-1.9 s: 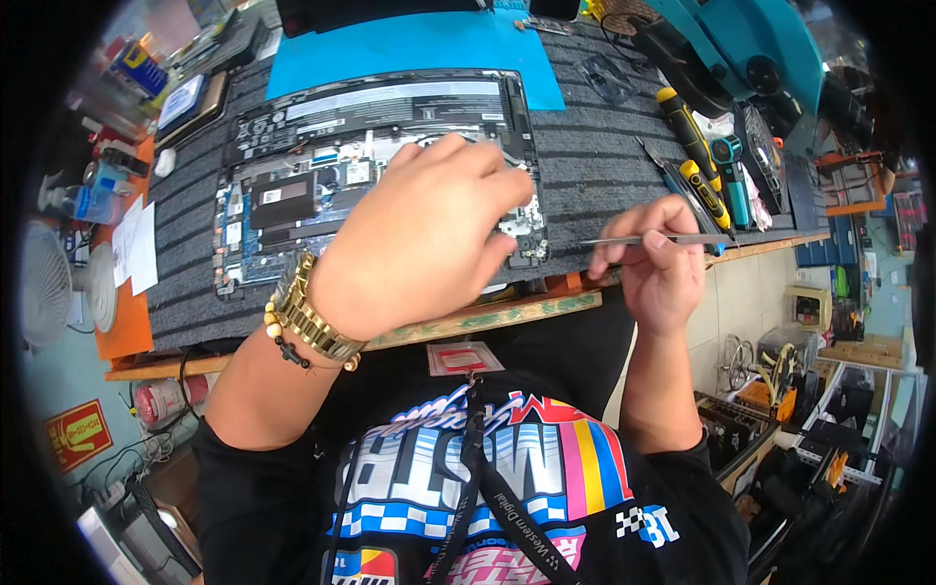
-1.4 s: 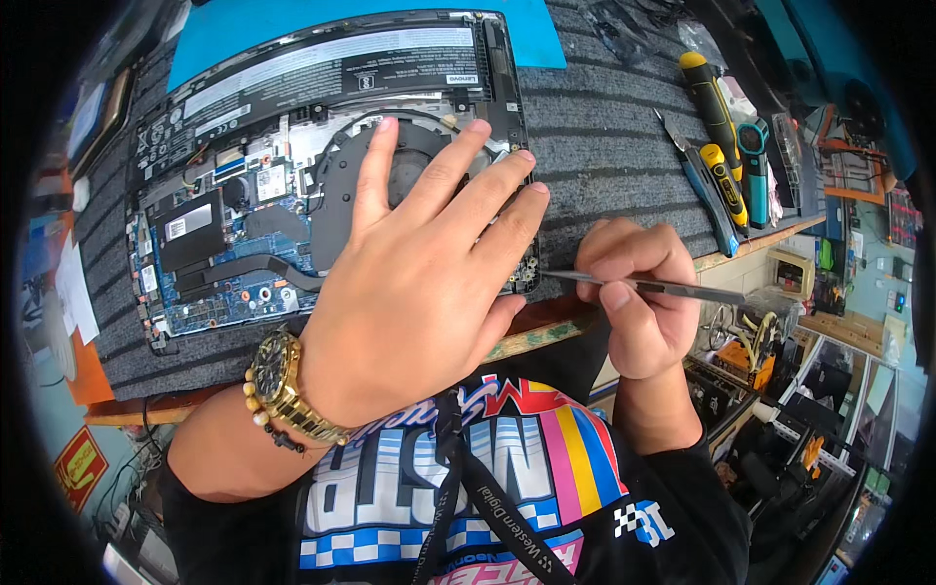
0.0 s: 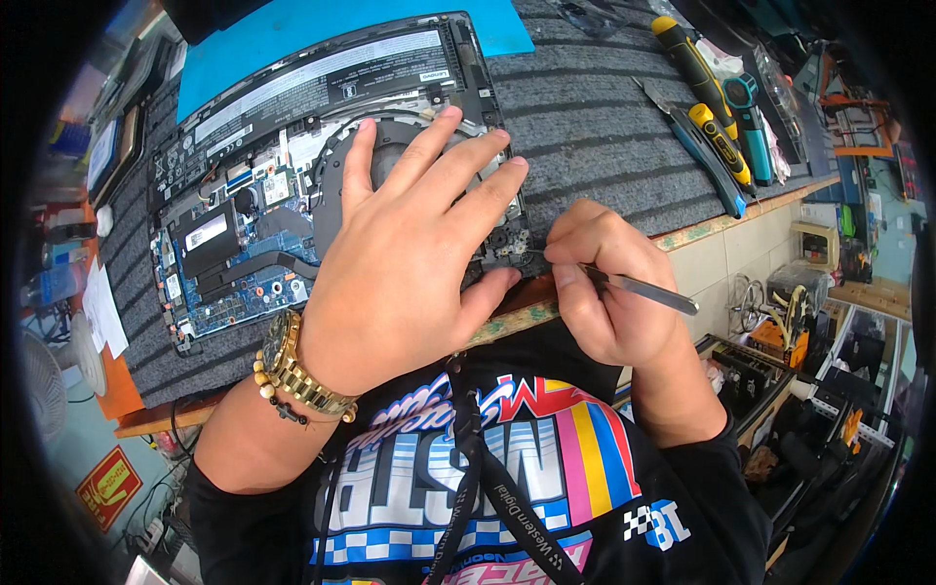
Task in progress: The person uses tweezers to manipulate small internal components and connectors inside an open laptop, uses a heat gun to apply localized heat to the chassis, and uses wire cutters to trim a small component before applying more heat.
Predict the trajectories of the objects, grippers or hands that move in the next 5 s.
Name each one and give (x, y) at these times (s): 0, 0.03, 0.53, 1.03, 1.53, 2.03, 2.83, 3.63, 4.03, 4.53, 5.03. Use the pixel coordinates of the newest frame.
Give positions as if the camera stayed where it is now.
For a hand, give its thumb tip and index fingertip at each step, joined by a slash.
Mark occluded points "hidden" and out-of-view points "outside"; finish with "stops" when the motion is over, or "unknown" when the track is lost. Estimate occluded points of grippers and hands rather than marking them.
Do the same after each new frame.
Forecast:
metal tweezers: (620, 281) (619, 276) (622, 262) (624, 262) (619, 256) (601, 249) (599, 201) (607, 213) (616, 220) (612, 230) (616, 242)
right hand: (564, 269)/(560, 257) (562, 267)/(559, 256) (559, 257)/(558, 247) (556, 257)/(557, 246) (553, 252)/(554, 246) (544, 248)/(550, 239) (549, 230)/(549, 222) (555, 236)/(549, 228) (573, 237)/(556, 224) (580, 241)/(564, 232) (569, 249)/(568, 245)

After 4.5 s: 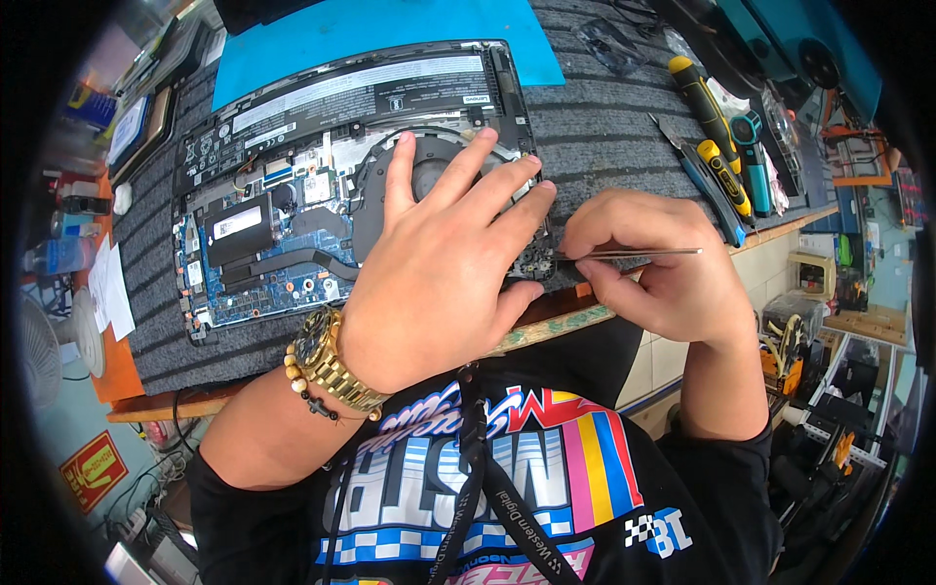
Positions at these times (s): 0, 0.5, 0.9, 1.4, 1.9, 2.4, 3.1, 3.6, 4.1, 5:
metal tweezers: (627, 254) (631, 266) (628, 253) (608, 241) (608, 196) (619, 197) (606, 196) (599, 195) (600, 193) (655, 258)
left hand: (520, 283)/(545, 195) (517, 286)/(545, 193) (516, 286)/(545, 193) (518, 284)/(543, 198) (523, 286)/(545, 196) (524, 285)/(547, 195) (520, 286)/(544, 199) (520, 288)/(542, 196) (523, 286)/(544, 197) (551, 305)/(546, 286)
right hand: (598, 264)/(585, 254) (587, 270)/(589, 266) (582, 266)/(584, 254) (572, 261)/(573, 246) (574, 230)/(570, 231) (582, 227)/(576, 222) (567, 235)/(569, 232) (571, 232)/(564, 229) (570, 227)/(562, 224) (616, 277)/(608, 264)

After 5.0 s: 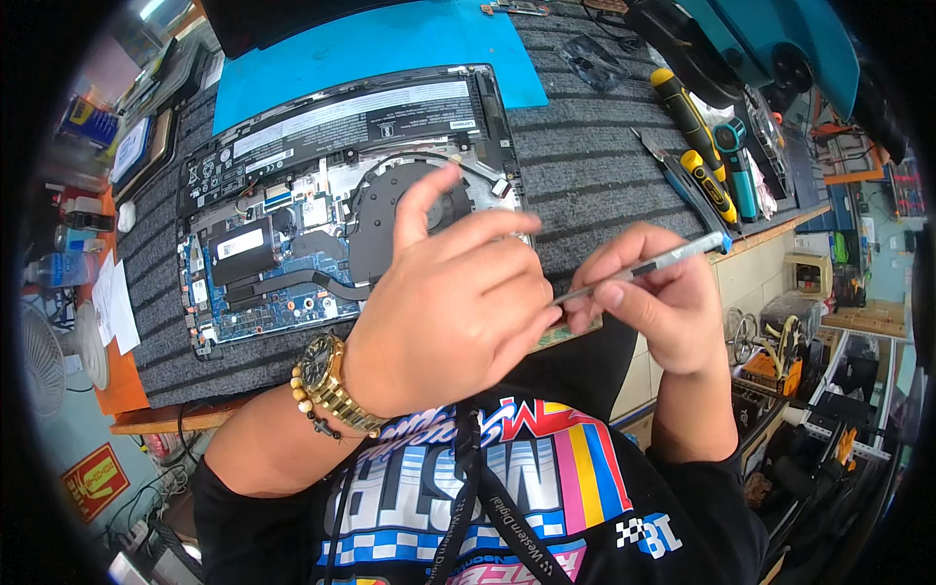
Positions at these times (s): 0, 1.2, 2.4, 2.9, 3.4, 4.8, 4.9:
metal tweezers: (636, 271) (606, 252) (597, 259) (598, 274) (597, 272) (647, 288) (631, 284)
left hand: (537, 319)/(531, 302) (505, 309)/(516, 215) unknown
right hand: (598, 290)/(591, 278) (558, 268)/(556, 261) (555, 278)/(557, 266) (551, 289)/(552, 281) (546, 283)/(549, 280) (608, 292)/(605, 275) (585, 289)/(582, 274)

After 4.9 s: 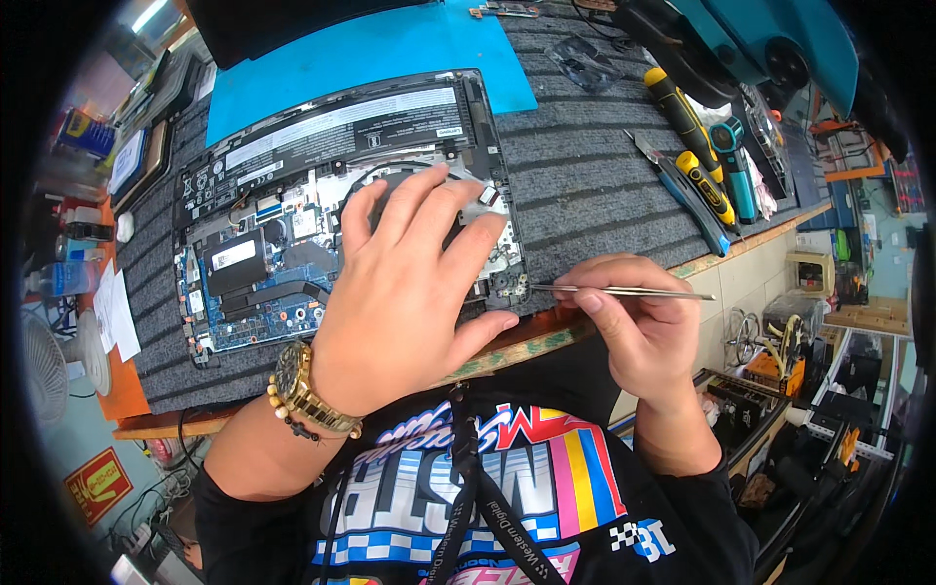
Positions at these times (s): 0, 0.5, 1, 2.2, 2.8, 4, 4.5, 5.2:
metal tweezers: (623, 291) (598, 296) (602, 290) (626, 284) (614, 319) (577, 287) (580, 281) (582, 273)
right hand: (576, 296)/(573, 281) (546, 296)/(546, 288) (550, 296)/(548, 283) (567, 296)/(563, 284) (556, 313)/(559, 303) (532, 294)/(540, 286) (536, 287)/(541, 285) (537, 287)/(542, 283)

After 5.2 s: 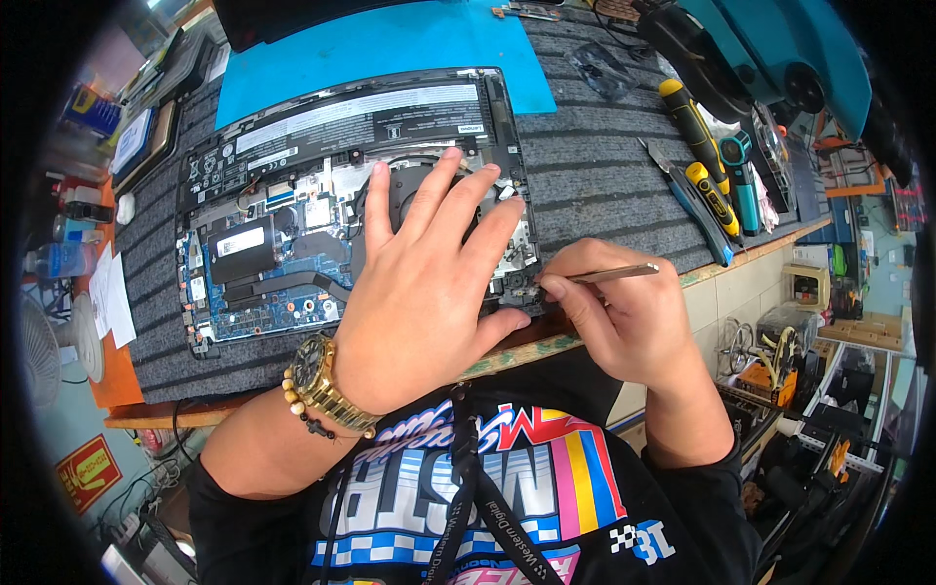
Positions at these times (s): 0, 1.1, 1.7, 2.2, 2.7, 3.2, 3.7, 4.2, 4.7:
metal tweezers: (595, 276) (620, 288) (623, 285) (613, 292) (613, 284) (605, 294) (607, 297) (623, 283) (619, 295)
right hand: (551, 288)/(556, 284) (569, 292)/(571, 283) (573, 295)/(570, 280) (569, 295)/(570, 276) (565, 292)/(571, 281) (563, 300)/(567, 292) (571, 303)/(568, 293) (580, 293)/(578, 282) (573, 298)/(573, 286)

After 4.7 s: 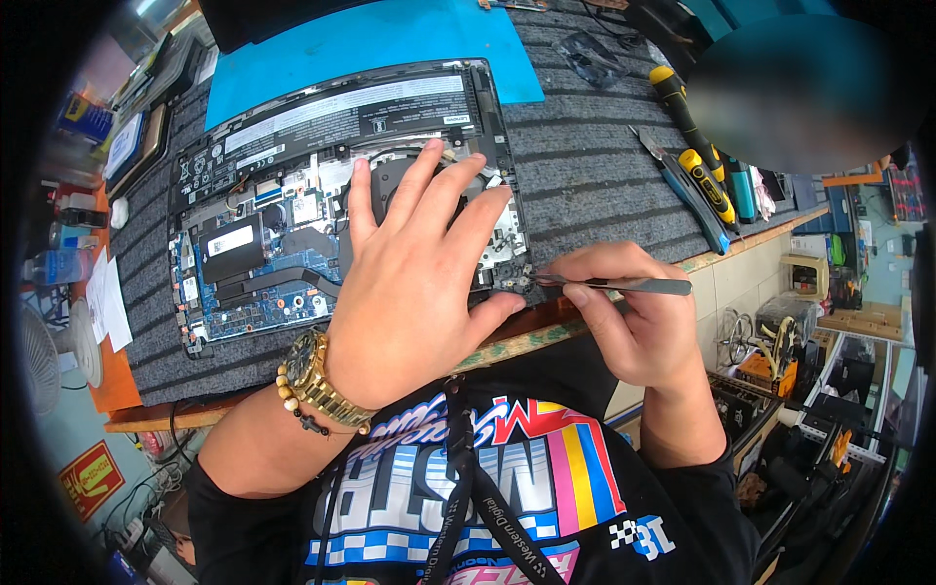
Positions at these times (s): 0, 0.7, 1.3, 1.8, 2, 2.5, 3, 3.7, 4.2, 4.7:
metal tweezers: (611, 284) (615, 299) (615, 305) (608, 321) (607, 311) (601, 327) (604, 316) (609, 307) (587, 316) (597, 339)
right hand: (565, 289)/(564, 276) (571, 296)/(574, 283) (572, 295)/(572, 282) (558, 301)/(567, 294) (559, 299)/(566, 289) (551, 299)/(557, 292) (560, 297)/(564, 286) (559, 298)/(569, 287) (545, 305)/(546, 296) (545, 320)/(543, 303)

